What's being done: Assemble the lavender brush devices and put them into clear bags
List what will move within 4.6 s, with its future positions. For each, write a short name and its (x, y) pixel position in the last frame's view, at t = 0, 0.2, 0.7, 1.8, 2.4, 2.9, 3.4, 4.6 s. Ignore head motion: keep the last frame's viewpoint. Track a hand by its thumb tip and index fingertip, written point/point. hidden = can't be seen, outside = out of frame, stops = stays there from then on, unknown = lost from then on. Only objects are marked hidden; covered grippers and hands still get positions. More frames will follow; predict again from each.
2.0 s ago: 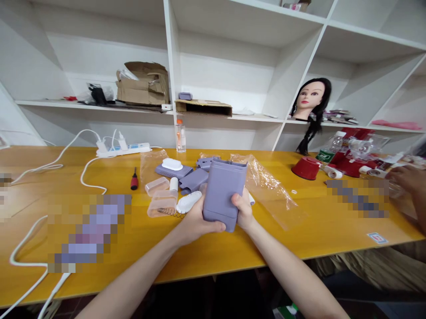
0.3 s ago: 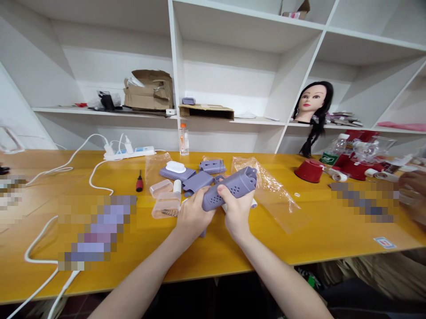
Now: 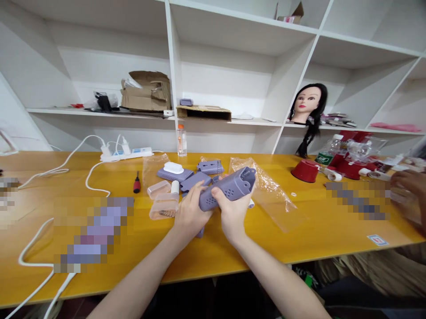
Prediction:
lavender device body: (228, 189) (227, 190) (229, 190) (177, 169) (184, 178) (203, 200) (202, 203) (187, 184)
white oval brush head: hidden hidden hidden hidden (234, 202) (234, 202) (234, 202) (231, 193)
left hand: (210, 202)/(207, 185) (211, 203)/(208, 188) (210, 205)/(210, 190) (170, 172)/(178, 172) (178, 172)/(187, 171) (199, 187)/(218, 197) (199, 189)/(213, 193) (174, 176)/(193, 170)
right hand: (214, 187)/(241, 173) (209, 191)/(239, 175) (216, 191)/(234, 175) (212, 212)/(212, 203) (223, 190)/(220, 187) (221, 187)/(219, 169) (221, 178)/(219, 175) (232, 198)/(237, 193)

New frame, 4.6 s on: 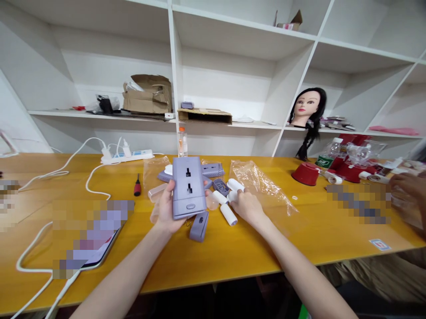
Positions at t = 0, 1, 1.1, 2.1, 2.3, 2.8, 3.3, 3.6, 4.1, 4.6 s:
lavender device body: (188, 188) (192, 190) (192, 191) (200, 206) (202, 208) (203, 211) (208, 217) (210, 217) (194, 200) (203, 232)
white oval brush head: (232, 197) (232, 198) (232, 198) (215, 196) (215, 199) (215, 200) (217, 199) (219, 199) (200, 185) (206, 218)
left hand: (176, 180)/(194, 173) (183, 182)/(200, 177) (183, 182)/(201, 178) (204, 200)/(204, 190) (197, 193)/(207, 190) (198, 197)/(204, 191) (204, 202)/(208, 194) (206, 202)/(208, 194) (185, 183)/(196, 180) (204, 197)/(214, 198)
right hand: (233, 201)/(238, 196) (232, 202)/(236, 196) (231, 201)/(235, 197) (212, 201)/(220, 182) (212, 202)/(217, 180) (214, 201)/(217, 181) (217, 193)/(217, 183) (219, 193)/(217, 182) (235, 184)/(233, 181) (247, 204)/(247, 196)

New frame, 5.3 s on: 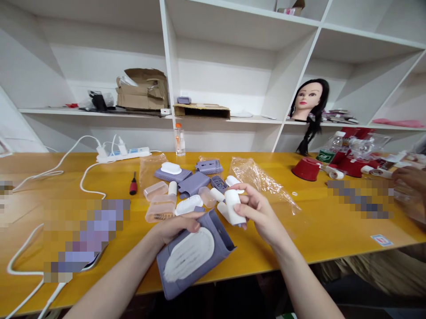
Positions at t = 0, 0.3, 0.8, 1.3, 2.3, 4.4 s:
lavender device body: (195, 253) (193, 252) (193, 250) (191, 248) (179, 215) (190, 224)
white oval brush head: (190, 254) (189, 249) (190, 250) (191, 254) (164, 209) (192, 221)
white lint roller: (234, 206) (227, 216) (223, 220) (222, 222) (177, 171) (205, 185)
translucent roller cover: (207, 197) (207, 197) (207, 197) (207, 197) (207, 197) (204, 184)
left hand: (200, 228)/(215, 221) (200, 224)/(217, 216) (200, 221)/(214, 216) (202, 228)/(218, 218) (171, 184)/(190, 194) (195, 194)/(202, 188)
right hand: (233, 207)/(231, 193) (224, 218)/(224, 197) (222, 227)/(217, 205) (225, 230)/(213, 208) (235, 186)/(230, 187) (212, 191)/(198, 176)

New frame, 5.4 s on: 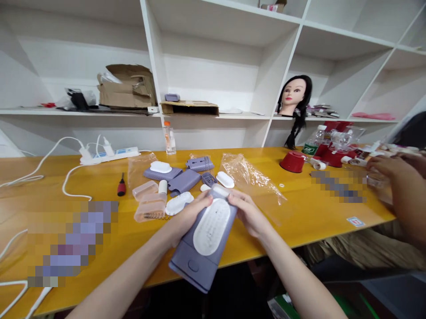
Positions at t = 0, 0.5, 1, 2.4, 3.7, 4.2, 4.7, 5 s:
lavender device body: (206, 237) (314, 234) (313, 220) (287, 221) (277, 212) (266, 197) (272, 188) (271, 188)
white oval brush head: (212, 227) (324, 225) (318, 211) (282, 209) (277, 202) (266, 189) (274, 180) (272, 181)
white lint roller: (220, 191) hidden hidden (307, 227) (297, 230) (279, 215) (279, 201) (274, 199)
translucent roller cover: (220, 189) hidden hidden (308, 228) (299, 232) (279, 217) (279, 203) (274, 200)
clear plastic bag: (255, 180) (255, 180) (255, 184) (246, 187) (260, 195) (262, 195) (273, 197) (272, 198)
left hand: (216, 196)/(217, 190) (255, 210)/(264, 203) (278, 224)/(269, 204) (270, 200)/(271, 188) (258, 191)/(242, 180) (266, 197)/(261, 190) (280, 206)/(275, 194) (274, 211)/(274, 199)
right hand: (226, 197)/(218, 192) (324, 201)/(312, 192) (338, 210)/(331, 203) (296, 222)/(310, 221) (291, 225)/(304, 226) (282, 211)/(284, 200) (281, 207)/(285, 194) (276, 203)/(283, 198)

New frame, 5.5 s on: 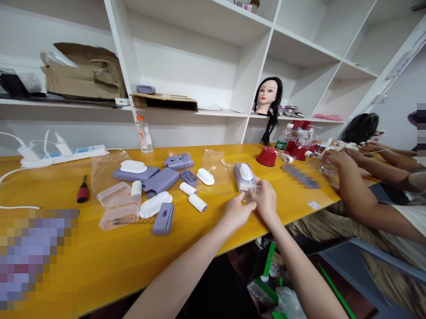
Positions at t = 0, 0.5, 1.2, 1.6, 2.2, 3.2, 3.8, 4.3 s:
lavender device body: (161, 181) (161, 181) (161, 181) (161, 181) (161, 181) (164, 176) (149, 166) (171, 170)
lavender end cap: (163, 219) (163, 219) (163, 219) (163, 219) (163, 219) (178, 212) (177, 208) (177, 212)
left hand: (256, 205)/(255, 196) (173, 178)/(176, 171) (149, 178)/(145, 173) (142, 179)/(140, 170) (134, 190)/(135, 184) (168, 184)/(159, 172) (146, 164)/(140, 161) (154, 170)/(175, 171)
right hand: (253, 189)/(255, 186) (240, 190)/(242, 174) (195, 180)/(195, 181) (195, 183)/(195, 186) (164, 234)/(160, 195) (177, 231)/(165, 198) (174, 224)/(166, 196) (184, 166)/(177, 163)

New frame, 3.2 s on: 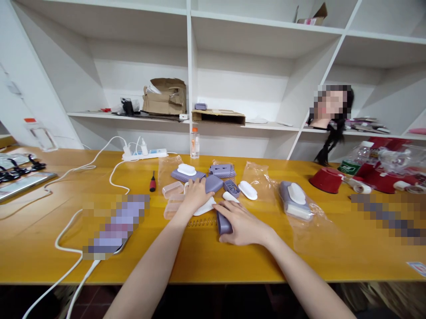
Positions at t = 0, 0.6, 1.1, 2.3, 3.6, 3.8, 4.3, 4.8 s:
lavender device body: (212, 184) (204, 174) (227, 182) (258, 179) (255, 179) (245, 184) (240, 186) (240, 185)
lavender end cap: (224, 222) (224, 219) (225, 223) (198, 186) (207, 197) (213, 201) stops
left hand: (213, 192)/(206, 180) (200, 172)/(194, 167) (210, 179)/(224, 182) (193, 175)/(201, 175) (203, 179)/(212, 194) (209, 182)/(221, 195) (209, 182)/(223, 188) (215, 191)/(215, 187)
right hand: (221, 242)/(212, 206) (220, 234)/(214, 204) (237, 179)/(228, 175) (274, 173)/(269, 168) (264, 185)/(268, 169) (253, 188)/(258, 171) (249, 188)/(255, 171) (247, 191)/(255, 170)

